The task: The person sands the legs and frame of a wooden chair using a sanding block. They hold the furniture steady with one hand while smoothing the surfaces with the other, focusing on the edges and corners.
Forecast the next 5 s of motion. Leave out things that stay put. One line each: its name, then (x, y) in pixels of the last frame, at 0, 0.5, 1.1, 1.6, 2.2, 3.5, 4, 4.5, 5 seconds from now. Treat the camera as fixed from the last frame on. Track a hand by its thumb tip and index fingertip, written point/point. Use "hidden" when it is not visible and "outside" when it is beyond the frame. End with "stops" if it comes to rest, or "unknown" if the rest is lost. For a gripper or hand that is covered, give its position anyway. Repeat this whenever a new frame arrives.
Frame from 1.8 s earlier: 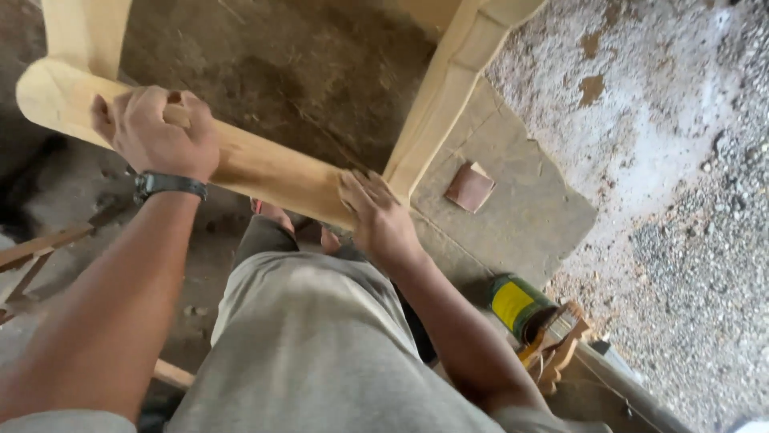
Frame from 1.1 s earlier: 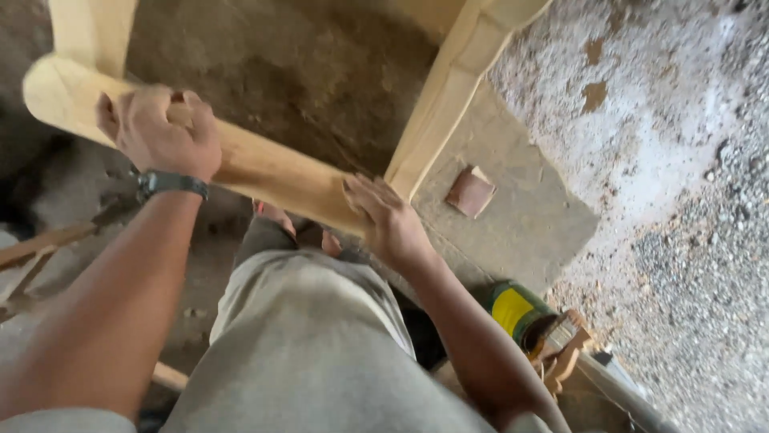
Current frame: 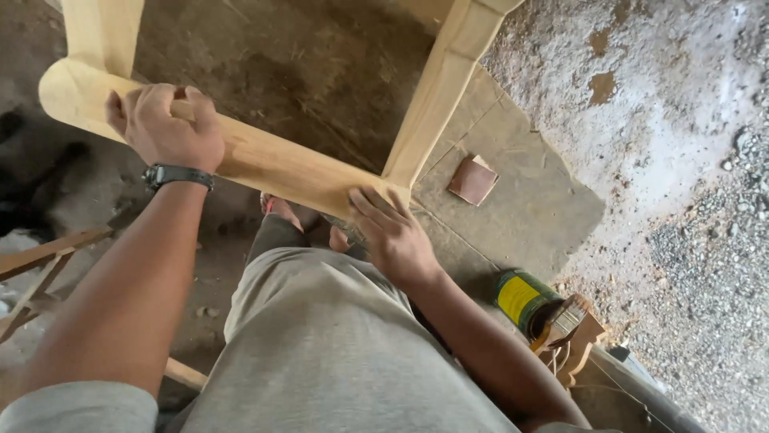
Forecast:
small folded piece of sandpaper: (367, 206) (367, 198) (379, 195) (341, 176) (380, 197) (376, 195) (363, 186) (372, 185) (365, 183)
right hand: (368, 222)/(349, 205) (369, 211)/(355, 190) (375, 199)/(370, 185) (351, 192)/(330, 177) (378, 201)/(364, 186) (382, 205)/(361, 195) (356, 192)/(350, 188) (378, 193)/(360, 177) (323, 222)/(346, 182)

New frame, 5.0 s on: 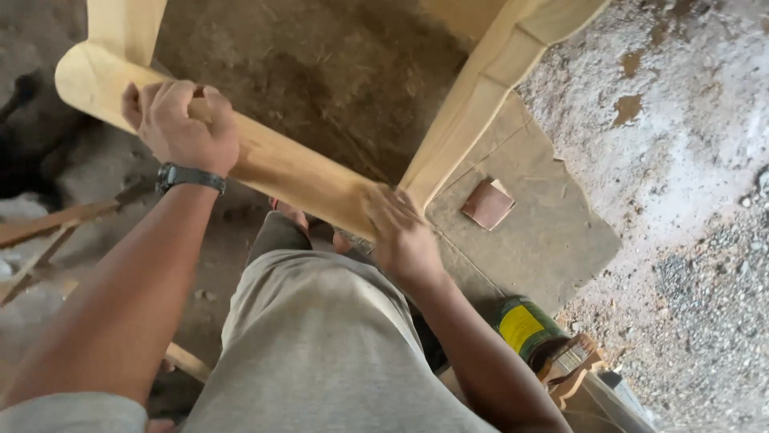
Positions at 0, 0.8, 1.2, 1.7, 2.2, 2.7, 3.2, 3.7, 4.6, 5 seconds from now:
small folded piece of sandpaper: (379, 204) (351, 203) (367, 202) (390, 211) (363, 182) (357, 192) (370, 196) (309, 187) (187, 119) (145, 87)
left hand: (209, 91)/(207, 103) (210, 93)/(205, 105) (210, 93)/(207, 103) (211, 95)/(209, 108) (205, 97)/(203, 101) (206, 98)/(208, 99) (100, 71)/(29, 72) (54, 67)/(53, 68) (35, 71)/(40, 64) (34, 75)/(41, 66)
right hand: (332, 240)/(360, 200) (346, 217)/(337, 198) (365, 213)/(351, 191) (392, 219)/(382, 203) (355, 194)/(350, 185) (359, 205)/(339, 190) (374, 209)/(358, 194) (313, 202)/(296, 182) (177, 137)/(156, 99) (143, 103)/(132, 86)

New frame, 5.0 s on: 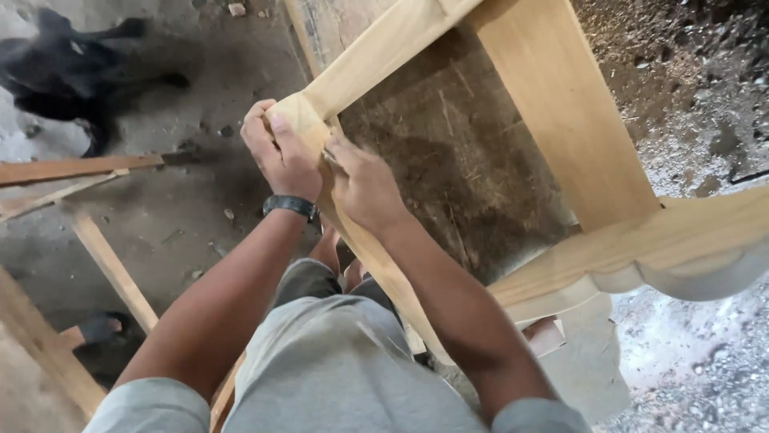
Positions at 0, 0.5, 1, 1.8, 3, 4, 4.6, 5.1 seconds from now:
small folded piece of sandpaper: (335, 149) (328, 147) (357, 196) (379, 226) (395, 239) (340, 182) (349, 183) (368, 205)
right hand: (328, 162)/(324, 143) (324, 161)/(313, 137) (348, 217)/(349, 174) (360, 243)/(362, 199) (362, 267)/(375, 219) (336, 205)/(337, 167) (343, 203)/(346, 167) (347, 215)/(350, 182)

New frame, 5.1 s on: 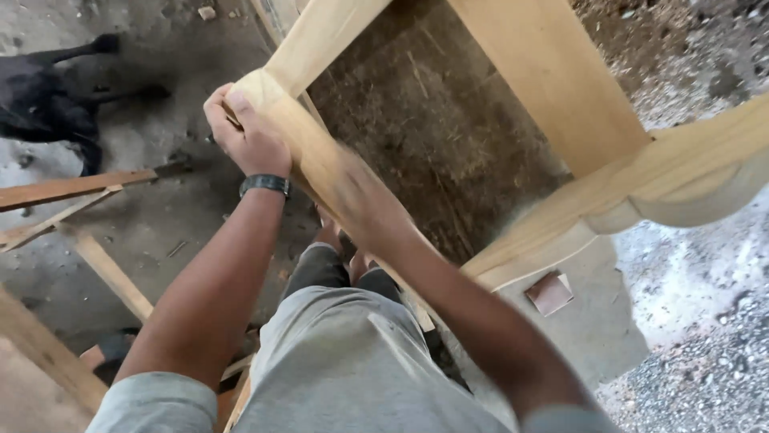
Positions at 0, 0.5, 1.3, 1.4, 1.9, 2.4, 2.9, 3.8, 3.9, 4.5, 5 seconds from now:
small folded piece of sandpaper: (345, 178) (454, 291) (314, 175) (334, 195) (310, 187) (357, 201) (390, 252) (462, 309) (458, 310) (421, 257) (459, 295)
left hand: (231, 98)/(235, 95) (227, 99)/(238, 95) (228, 100)/(238, 94) (227, 98)/(237, 92) (226, 97)/(236, 90) (225, 100)/(235, 90) (228, 101)/(235, 88) (225, 98)/(235, 92) (231, 98)/(238, 94) (211, 91)/(181, 79) (220, 100)/(228, 88)
right hand: (325, 191)/(323, 157) (445, 305)/(442, 286) (309, 190)/(298, 162) (338, 230)/(318, 188) (303, 220)/(294, 191) (338, 258)/(332, 196) (389, 282)/(365, 253) (452, 325)/(448, 306) (450, 331)/(451, 306) (419, 276)/(413, 251) (451, 309)/(447, 288)

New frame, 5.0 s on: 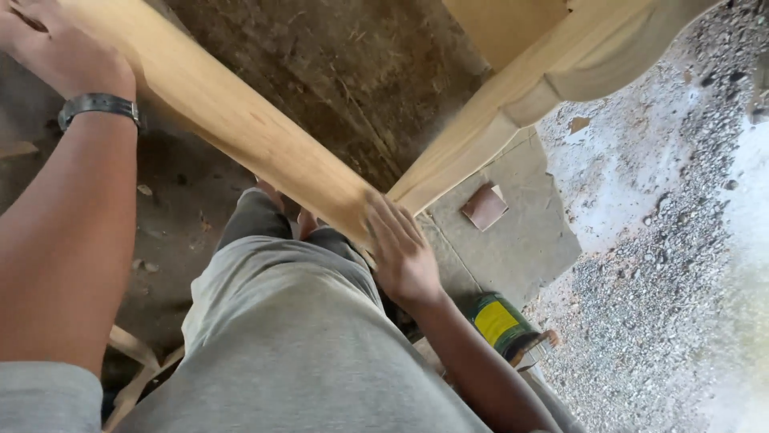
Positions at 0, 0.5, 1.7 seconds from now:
small folded piece of sandpaper: (380, 214) (395, 232) (397, 233)
left hand: (24, 1)/outside (20, 1)/outside (41, 13)/outside
right hand: (373, 230)/(366, 209) (391, 254)/(389, 229) (401, 251)/(393, 229)

